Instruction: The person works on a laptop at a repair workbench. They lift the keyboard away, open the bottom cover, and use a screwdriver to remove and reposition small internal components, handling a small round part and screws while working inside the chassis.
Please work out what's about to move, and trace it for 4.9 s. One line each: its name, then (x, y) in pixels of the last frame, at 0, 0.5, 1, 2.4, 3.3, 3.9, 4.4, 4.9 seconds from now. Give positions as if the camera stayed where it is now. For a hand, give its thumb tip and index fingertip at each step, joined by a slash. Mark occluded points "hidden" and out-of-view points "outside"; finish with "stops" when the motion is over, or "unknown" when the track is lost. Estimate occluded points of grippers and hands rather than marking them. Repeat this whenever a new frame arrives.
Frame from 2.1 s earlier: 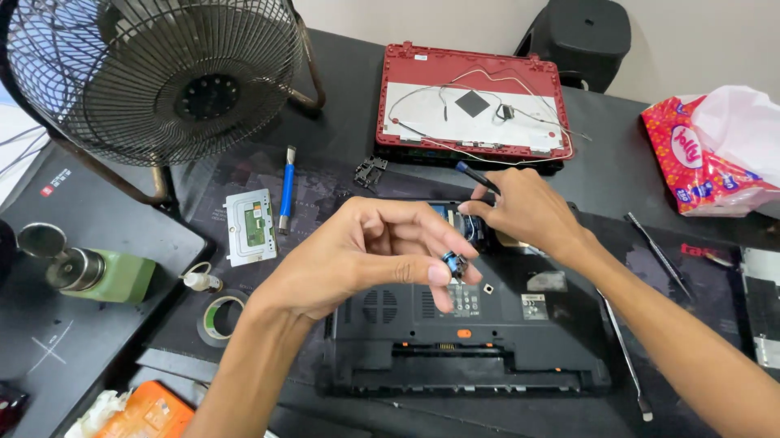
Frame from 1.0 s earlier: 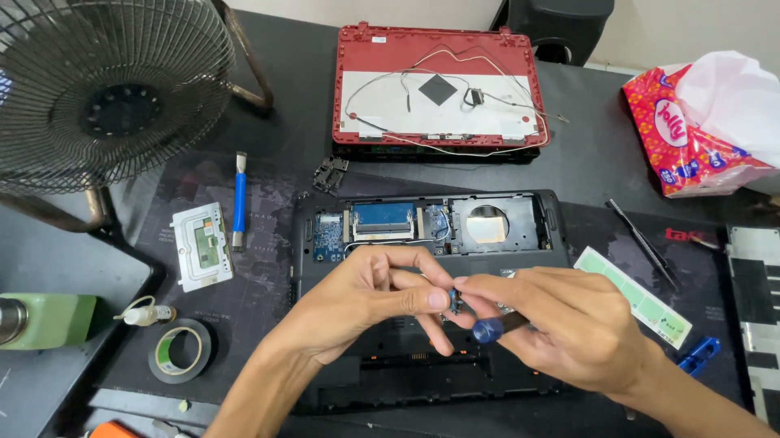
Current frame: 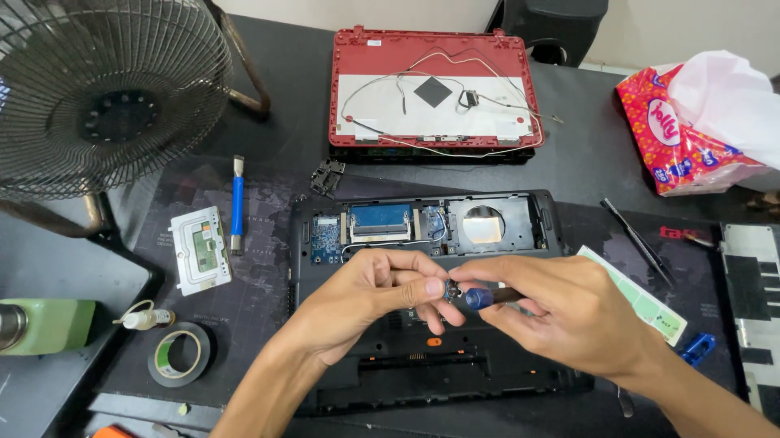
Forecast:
black and blue precision screwdriver: (494, 297) (491, 310) (505, 294) (503, 310) (513, 302) (524, 278) (499, 258) (488, 267)
small round blue and silver part: (451, 291) (447, 293) (446, 287) (451, 296) (456, 298) (458, 304) (433, 301) hidden
left hand: (439, 284)/(449, 292) (436, 286)/(450, 295) (435, 289)/(447, 286) (441, 293)/(450, 290) (446, 293)/(459, 298) (448, 293)/(454, 308) (421, 297)/(421, 294) (447, 282)/(460, 282)
right hand: (482, 311)/(467, 271) (476, 315)/(468, 276) (479, 302)/(473, 265) (491, 312)/(467, 277) (496, 309)/(476, 277) (497, 304)/(490, 283) (475, 285)/(472, 265) (470, 289)/(472, 254)

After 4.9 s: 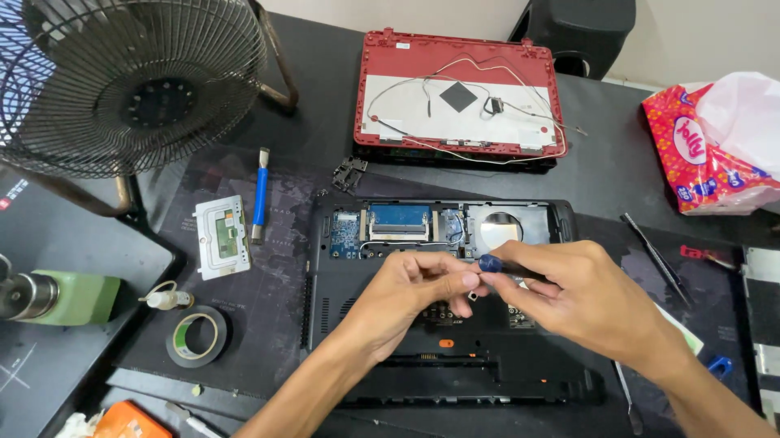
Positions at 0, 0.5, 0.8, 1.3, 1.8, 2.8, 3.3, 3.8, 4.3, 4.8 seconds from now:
black and blue precision screwdriver: (509, 266) (572, 238) (592, 253) (589, 259) (662, 251) (665, 177) (644, 175) (688, 178) (672, 234) (653, 229)
left hand: (468, 278)/(479, 280) (458, 274)/(452, 263) (445, 260)/(448, 248) (443, 251)/(444, 243) (504, 253)/(489, 210) (460, 342)/(456, 293) (451, 348)/(449, 301) (446, 348)/(441, 315) (448, 337)/(448, 305) (466, 329)/(452, 276)
right hand: (490, 286)/(493, 253) (564, 247)/(579, 214) (611, 249)/(627, 212) (618, 259)/(607, 235) (690, 252)/(693, 227) (676, 190)/(751, 158) (627, 189)/(708, 153) (696, 189)/outside (674, 241)/(768, 220) (667, 240)/(753, 223)

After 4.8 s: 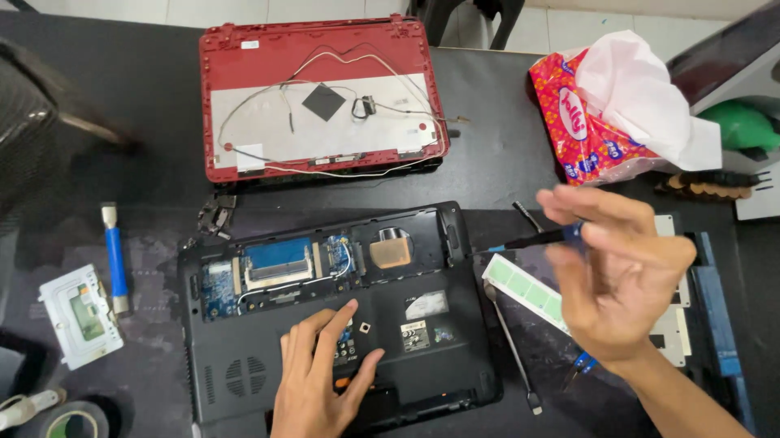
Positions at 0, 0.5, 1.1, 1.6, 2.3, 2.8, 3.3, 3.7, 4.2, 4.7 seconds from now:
black and blue precision screwdriver: (528, 242) (519, 240) (523, 259) (514, 245) (502, 264) (443, 364) (417, 374) (458, 336) (442, 342) (464, 353)
small round blue and silver part: (345, 336) (345, 336) (340, 346) (336, 355) (355, 392) (355, 375) (363, 366) (363, 362) hidden hidden
left hand: (373, 354)/(349, 303) (356, 368)/(341, 313) (339, 354)/(336, 338) (316, 366)/(325, 350) (332, 400)/(341, 388) (333, 389)/(336, 367) (347, 387)/(342, 373) (349, 373)/(349, 361) (369, 389)/(351, 369) (335, 403)/(321, 400)
right hand: (543, 251)/(617, 234) (549, 231)/(595, 222) (555, 233)/(603, 227) (549, 232)/(596, 227) (524, 252)/(576, 249) (400, 380)/(391, 351) (372, 379)/(368, 356) (409, 369)/(406, 363) (393, 368)/(400, 365) (441, 362)/(409, 327)

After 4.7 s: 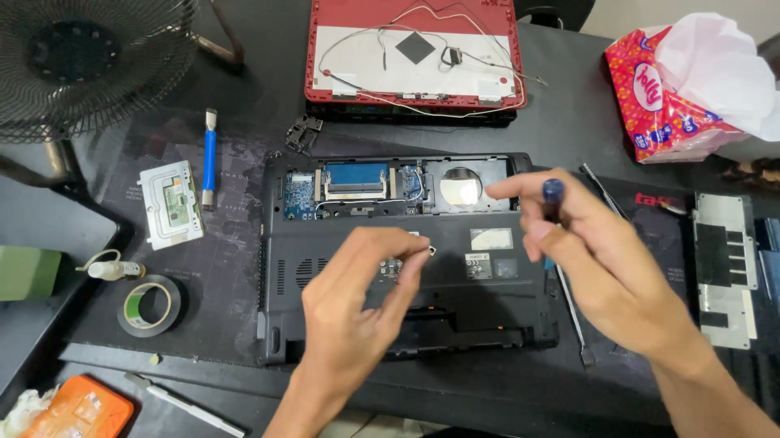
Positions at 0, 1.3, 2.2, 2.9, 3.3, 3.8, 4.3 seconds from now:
black and blue precision screwdriver: (552, 221) (607, 247) (598, 231) (356, 140) (222, 163) (198, 179) (197, 168)
left hand: (424, 258)/(418, 244) (401, 253)/(408, 242) (414, 248)/(417, 256) (279, 246)/(233, 206) (271, 246)/(232, 211) stops
right hand: (529, 230)/(497, 202) (654, 240)/(686, 221) (624, 226)/(657, 218) (378, 132)/(411, 76) (243, 144)/(250, 101) (196, 181)/(213, 127) (195, 167)/(200, 117)

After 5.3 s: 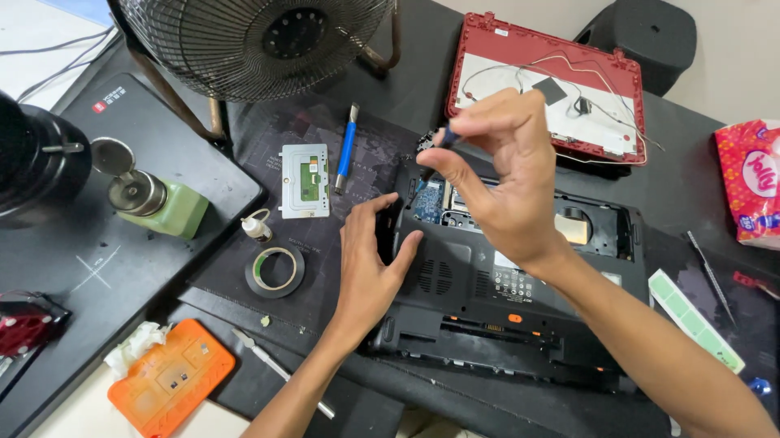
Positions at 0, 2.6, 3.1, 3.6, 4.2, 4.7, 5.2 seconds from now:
black and blue precision screwdriver: (438, 155) hidden hidden hidden (644, 278) (617, 286) (654, 298)
small round blue and silver part: (525, 266) (525, 266) (525, 266) (528, 271) (541, 272) (544, 269) (551, 274)
left hand: (418, 236)/(391, 196) (460, 240)/(446, 187) (541, 294)/(551, 237) (528, 282)/(531, 261) (542, 287)/(541, 264) (550, 282)/(536, 259) (554, 286)/(551, 264)

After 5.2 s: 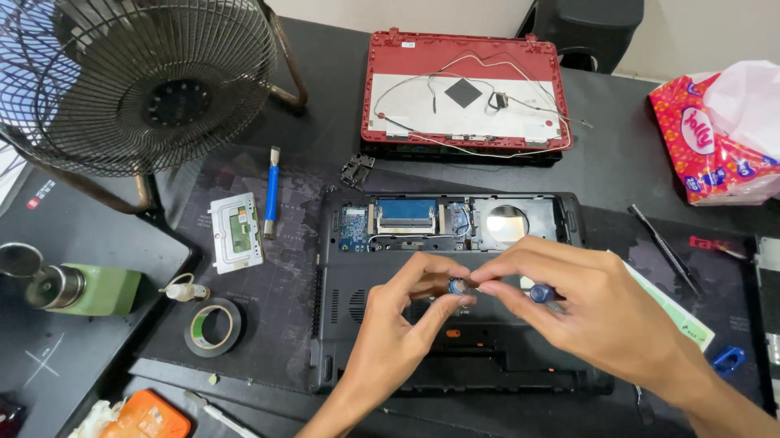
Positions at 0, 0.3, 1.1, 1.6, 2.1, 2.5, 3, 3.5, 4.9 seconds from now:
black and blue precision screwdriver: (548, 294) (554, 301) (536, 310) (509, 302) (497, 300) (493, 293) (501, 291) (527, 256) (553, 169)
small round blue and silver part: (457, 286) (464, 296) (460, 300) (460, 300) (461, 304) (462, 306) (462, 310) (460, 321) (460, 321)
left hand: (463, 298)/(457, 275) (457, 303)/(449, 275) (451, 303)/(456, 281) (446, 310)/(450, 296) (449, 323)/(455, 303) (432, 313)/(443, 292) (456, 303)/(446, 292) (433, 282)/(433, 271) (441, 284)/(439, 256)
right hand: (491, 296)/(485, 277) (494, 302)/(487, 279) (485, 307)/(481, 287) (475, 315)/(476, 286) (478, 316)/(471, 290) (466, 304)/(466, 286) (464, 301)/(464, 282) (518, 282)/(492, 237) (574, 163)/(648, 120)

